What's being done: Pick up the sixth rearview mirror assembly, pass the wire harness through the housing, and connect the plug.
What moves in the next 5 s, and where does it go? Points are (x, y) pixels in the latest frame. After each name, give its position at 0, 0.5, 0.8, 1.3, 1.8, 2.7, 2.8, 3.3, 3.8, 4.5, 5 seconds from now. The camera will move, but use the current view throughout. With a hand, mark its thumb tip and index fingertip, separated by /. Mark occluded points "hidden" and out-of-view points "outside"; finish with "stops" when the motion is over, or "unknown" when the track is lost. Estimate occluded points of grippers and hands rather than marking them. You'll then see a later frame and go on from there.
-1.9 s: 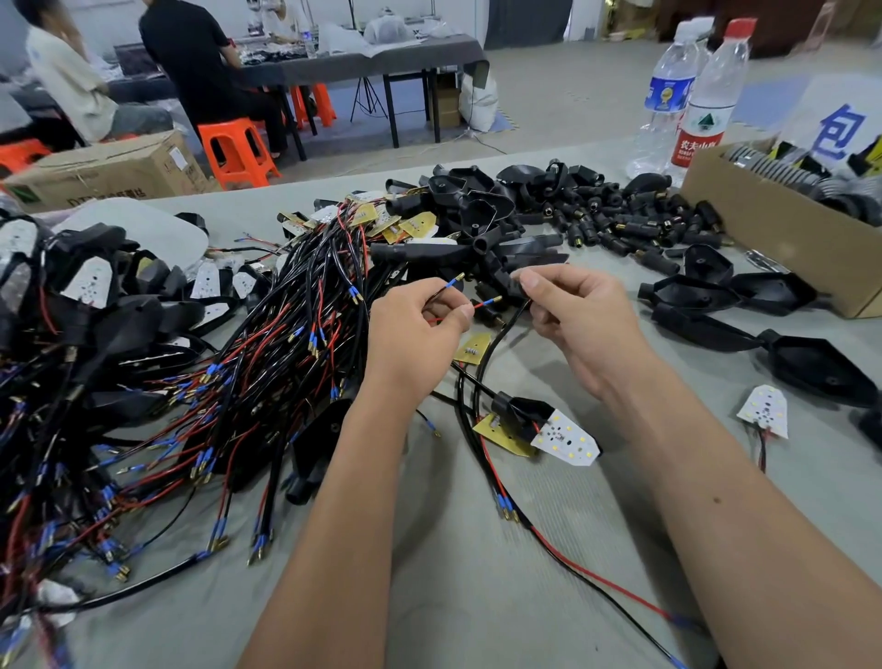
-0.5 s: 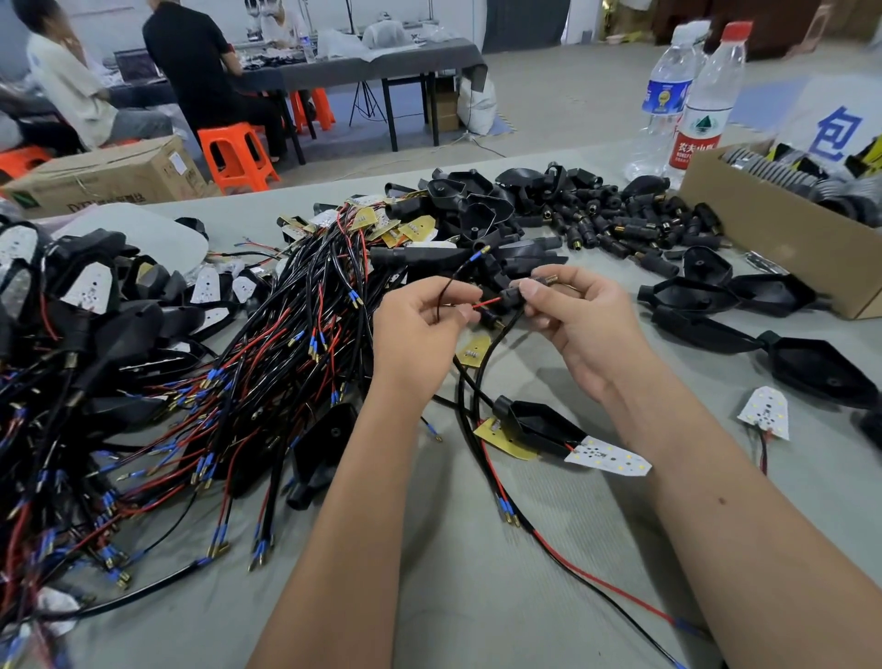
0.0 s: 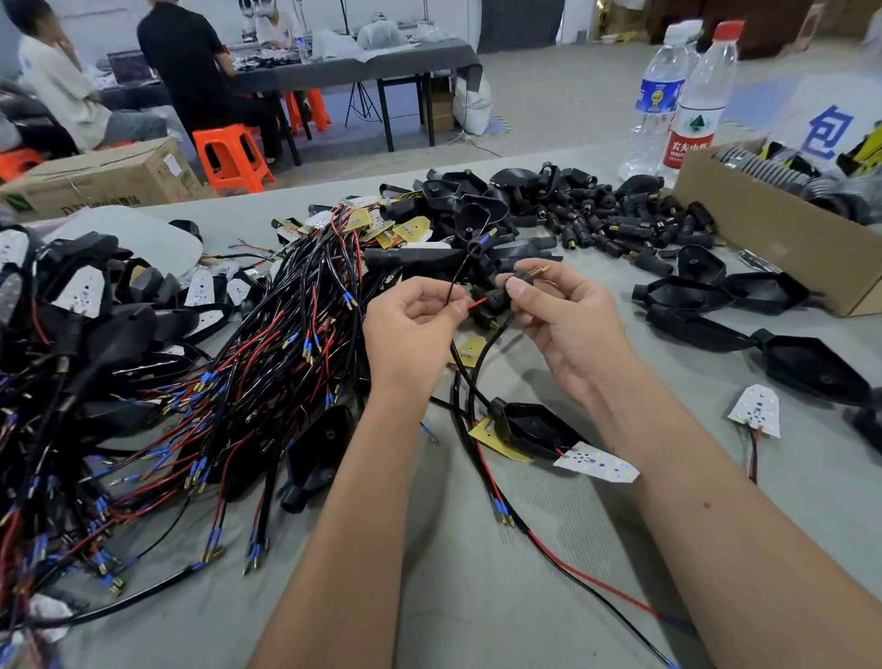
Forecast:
black mirror housing with wired white LED board: (537, 430) (540, 431) (541, 432) (537, 442) (541, 446) (548, 449) stops
black cylindrical plug stem: (500, 297) (498, 292) (522, 286) (526, 279) (525, 279) (522, 280) (522, 280) (523, 281) (515, 284) stops
left hand: (459, 310)/(461, 299) (457, 319)/(460, 304) (437, 249)/(449, 255) (458, 271)/(471, 302) (455, 278)/(464, 285) (463, 303)/(477, 302) (465, 303)/(478, 302) (464, 302)/(476, 304) (468, 307)/(480, 316) (473, 307)/(480, 306) (476, 312)/(485, 319)
right hand: (508, 292)/(516, 272) (516, 277)/(503, 273) (538, 272)/(528, 266) (541, 269)/(534, 264) (539, 273)/(531, 266) (537, 272)/(528, 267) (537, 272)/(529, 266) (537, 274)/(528, 268) (530, 272)/(519, 268) (527, 271)/(515, 266) (535, 268)/(523, 263)

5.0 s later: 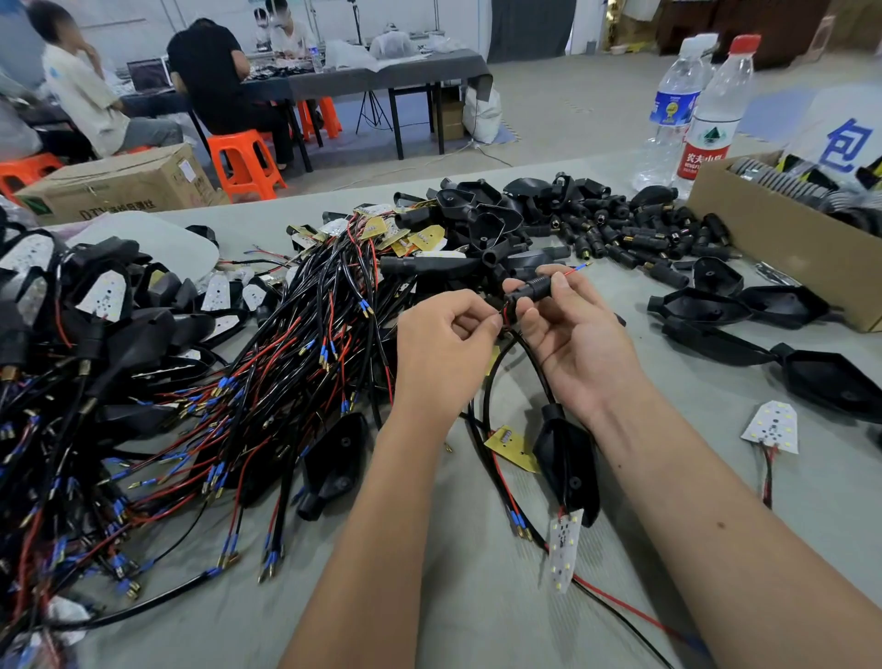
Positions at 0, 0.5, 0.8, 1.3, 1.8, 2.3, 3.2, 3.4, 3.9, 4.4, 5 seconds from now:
black mirror housing with wired white LED board: (568, 465) (569, 465) (574, 465) (573, 466) (573, 466) (573, 469) (581, 462) (582, 460) (585, 486) (561, 466) (491, 417)
black cylindrical plug stem: (532, 290) (528, 292) (531, 293) (528, 294) (525, 295) (525, 294) (523, 299) (529, 311) (561, 327) (561, 333) (533, 338)
left hand: (492, 322)/(501, 329) (490, 316)/(498, 327) (492, 315)/(501, 317) (490, 308)/(494, 311) (492, 317)/(506, 320) (491, 317)/(497, 317) (502, 311)/(498, 318) (508, 318)/(519, 321) (547, 341)/(552, 346) (540, 346)/(567, 362) (510, 349)/(531, 364)
right hand: (552, 279)/(541, 274) (548, 276)/(534, 272) (549, 277)/(537, 274) (546, 280)/(534, 277) (544, 274)/(529, 274) (544, 271)/(531, 269) (543, 269)/(517, 282) (564, 265)/(541, 279) (586, 253)/(565, 272) (624, 242)/(599, 254) (664, 242)/(638, 253)

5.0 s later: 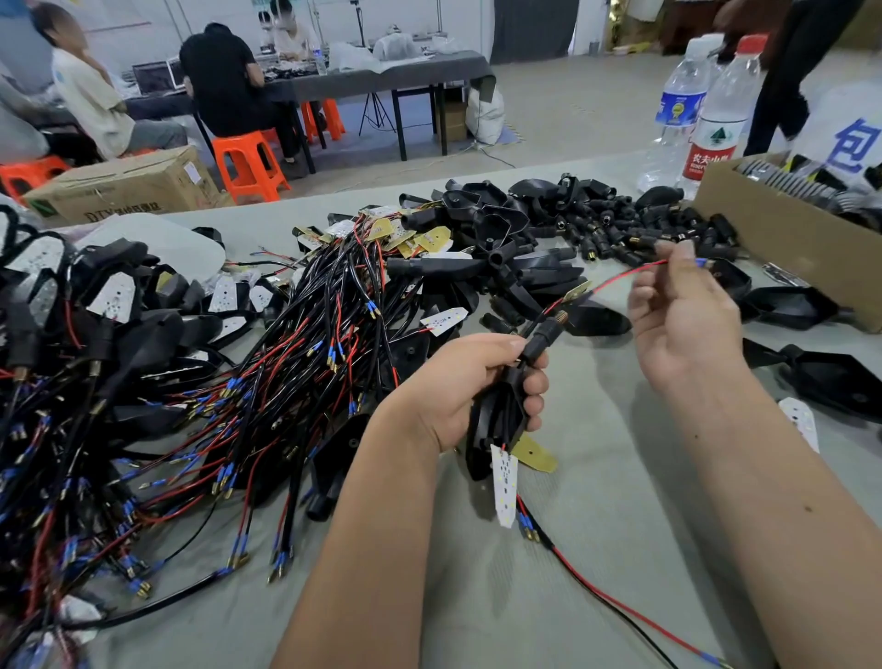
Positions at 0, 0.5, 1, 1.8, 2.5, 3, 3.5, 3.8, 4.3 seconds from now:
black mirror housing with wired white LED board: (499, 418) (494, 390) (494, 370) (474, 378) (471, 383) (478, 374) (469, 368) (472, 362) (495, 334)
black cylindrical plug stem: (542, 339) (556, 305) (550, 297) (527, 320) (515, 332) (521, 329) (515, 330) (522, 325) (547, 311)
left hand: (519, 350)/(540, 366) (509, 330)/(521, 352) (506, 336)/(525, 322) (492, 337)/(512, 342) (505, 332)/(519, 348) (488, 346)/(507, 356) (472, 342)/(497, 349) (467, 329)/(497, 338) (468, 347)/(456, 345)
right hand: (672, 243)/(647, 254) (572, 275)/(564, 285) (578, 272)/(565, 260) (551, 298)/(542, 289) (526, 313)/(506, 314) (575, 282)/(559, 288) (556, 289)/(545, 299) (541, 303)/(538, 304) (568, 286)/(560, 295)

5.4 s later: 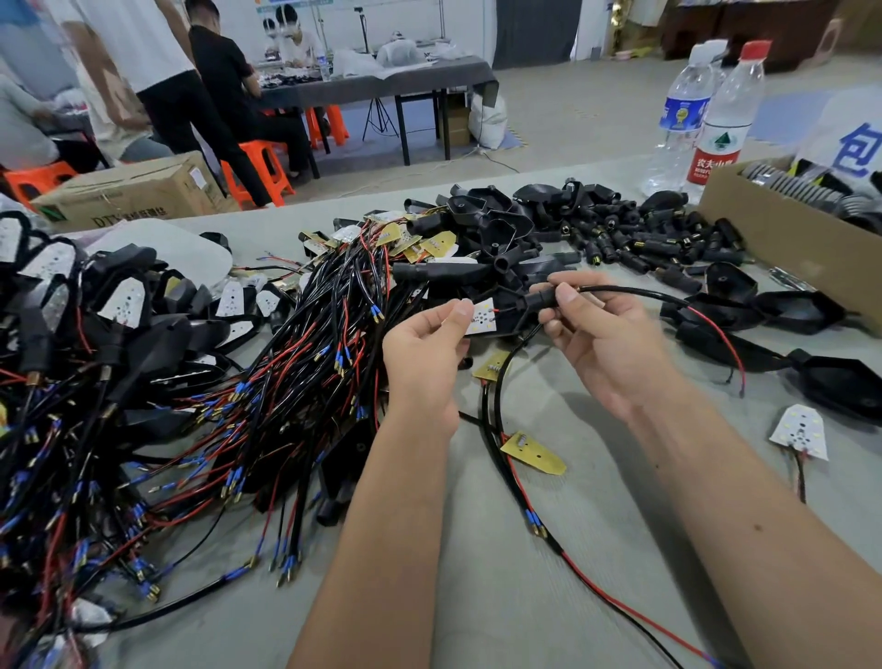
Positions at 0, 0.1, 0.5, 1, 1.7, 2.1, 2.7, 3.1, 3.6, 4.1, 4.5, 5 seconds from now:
black mirror housing with wired white LED board: (493, 314) (493, 314) (491, 313) (499, 309) (503, 326) (482, 361) (483, 356) (481, 359) (463, 326) (456, 279) (344, 169) (116, 308)
black cylindrical plug stem: (543, 299) (543, 299) (542, 299) (553, 295) (551, 302) (521, 330) (526, 324) (525, 328) (512, 314) (509, 299) (348, 223) (218, 289)
left hand: (469, 310)/(468, 311) (467, 306)/(467, 308) (479, 302)/(471, 312) (480, 315)/(481, 313) (492, 337)/(478, 330) (514, 342)/(509, 335) (483, 356)/(493, 355) (483, 358)/(496, 356) (458, 326)/(463, 320) (426, 277)/(455, 300) (352, 327)/(366, 334) outside
right hand: (557, 293)/(551, 282) (558, 292)/(553, 282) (556, 291)/(550, 281) (568, 288)/(562, 279) (567, 288)/(553, 282) (540, 300)/(512, 314) (569, 277)/(547, 293) (557, 286)/(539, 303) (549, 290)/(552, 346) (506, 306)/(503, 290) (321, 225)/(350, 232) (40, 405)/(69, 341)

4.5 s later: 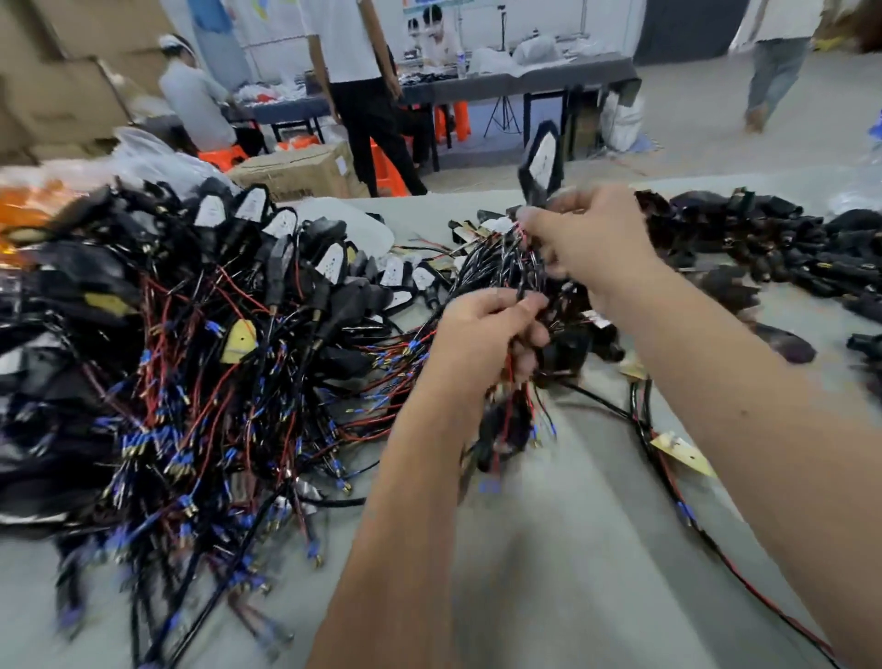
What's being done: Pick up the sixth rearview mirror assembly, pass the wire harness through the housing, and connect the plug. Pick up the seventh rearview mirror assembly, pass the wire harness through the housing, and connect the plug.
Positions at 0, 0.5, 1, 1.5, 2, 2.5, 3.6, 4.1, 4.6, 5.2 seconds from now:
black mirror housing with wired white LED board: (542, 166) (322, 266) (324, 274) stops
black cylindrical plug stem: (533, 214) (410, 260) (314, 296) stops
assembled black mirror housing with stem: (598, 271) (598, 271) (598, 271) (596, 279) (638, 304) (639, 310) (683, 287) stops
black mirror housing shell: (780, 342) (780, 342) (780, 342) (780, 342) (780, 342) (780, 342) (758, 331) (667, 303) (651, 327) (648, 337)
red and black wire harness with LED board: (648, 393) (648, 393) (648, 393) (648, 393) (648, 393) (648, 393) (648, 393) (673, 363) (656, 357) (718, 337)
left hand: (531, 305)/(541, 313) (249, 376)/(256, 345) (392, 310)/(395, 290) (531, 306)/(548, 293) (545, 296)/(552, 296) (562, 297)/(572, 297) (625, 341)/(642, 312) (628, 296)/(639, 305) (613, 310)/(613, 312) (602, 326)/(608, 316)
right hand: (516, 213)/(542, 221) (275, 331)/(292, 287) (428, 276)/(416, 267) (619, 291)/(615, 261) (637, 322)/(640, 314) (643, 313)/(642, 307) (733, 329)/(791, 313) (686, 267)/(668, 295) (655, 290)/(636, 305) (697, 285)/(670, 315)

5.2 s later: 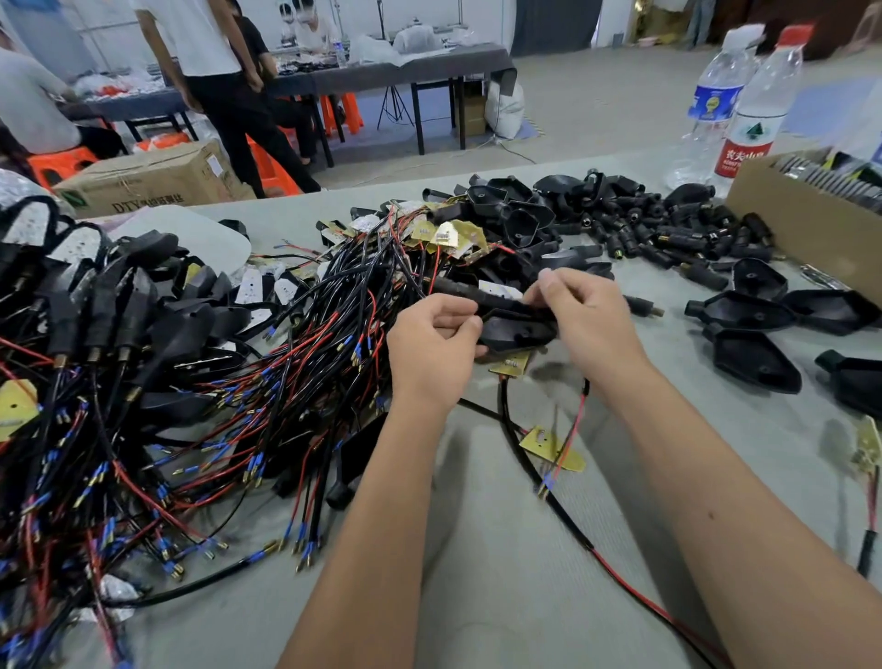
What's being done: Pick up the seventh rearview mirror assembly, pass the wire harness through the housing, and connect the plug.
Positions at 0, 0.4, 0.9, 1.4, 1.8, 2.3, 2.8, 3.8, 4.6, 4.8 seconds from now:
black mirror housing shell: (513, 331) (509, 348) (504, 343) (499, 344) (505, 325) (495, 313) (495, 304) (554, 294) (550, 314) (548, 308)
red and black wire harness with LED board: (572, 324) (633, 329) (549, 271) (528, 286) (582, 260) (588, 259) (583, 280) (505, 323) (522, 332) (517, 340)
left hand: (469, 325)/(474, 313) (475, 342)/(479, 332) (468, 340)/(472, 328) (468, 339)/(473, 324) (469, 342)/(471, 320) (468, 334)/(463, 306) (469, 331)/(460, 306) (498, 343)/(482, 324) (519, 341)/(514, 329) (516, 359)/(513, 343)
right hand: (550, 273)/(531, 305) (676, 268)/(661, 293) (520, 303)/(524, 307) (496, 317)/(494, 311) (549, 273)/(549, 268) (542, 279)/(538, 278) (522, 294)/(516, 296) (555, 248)/(541, 278) (548, 284)/(533, 296) (549, 276)/(546, 286)

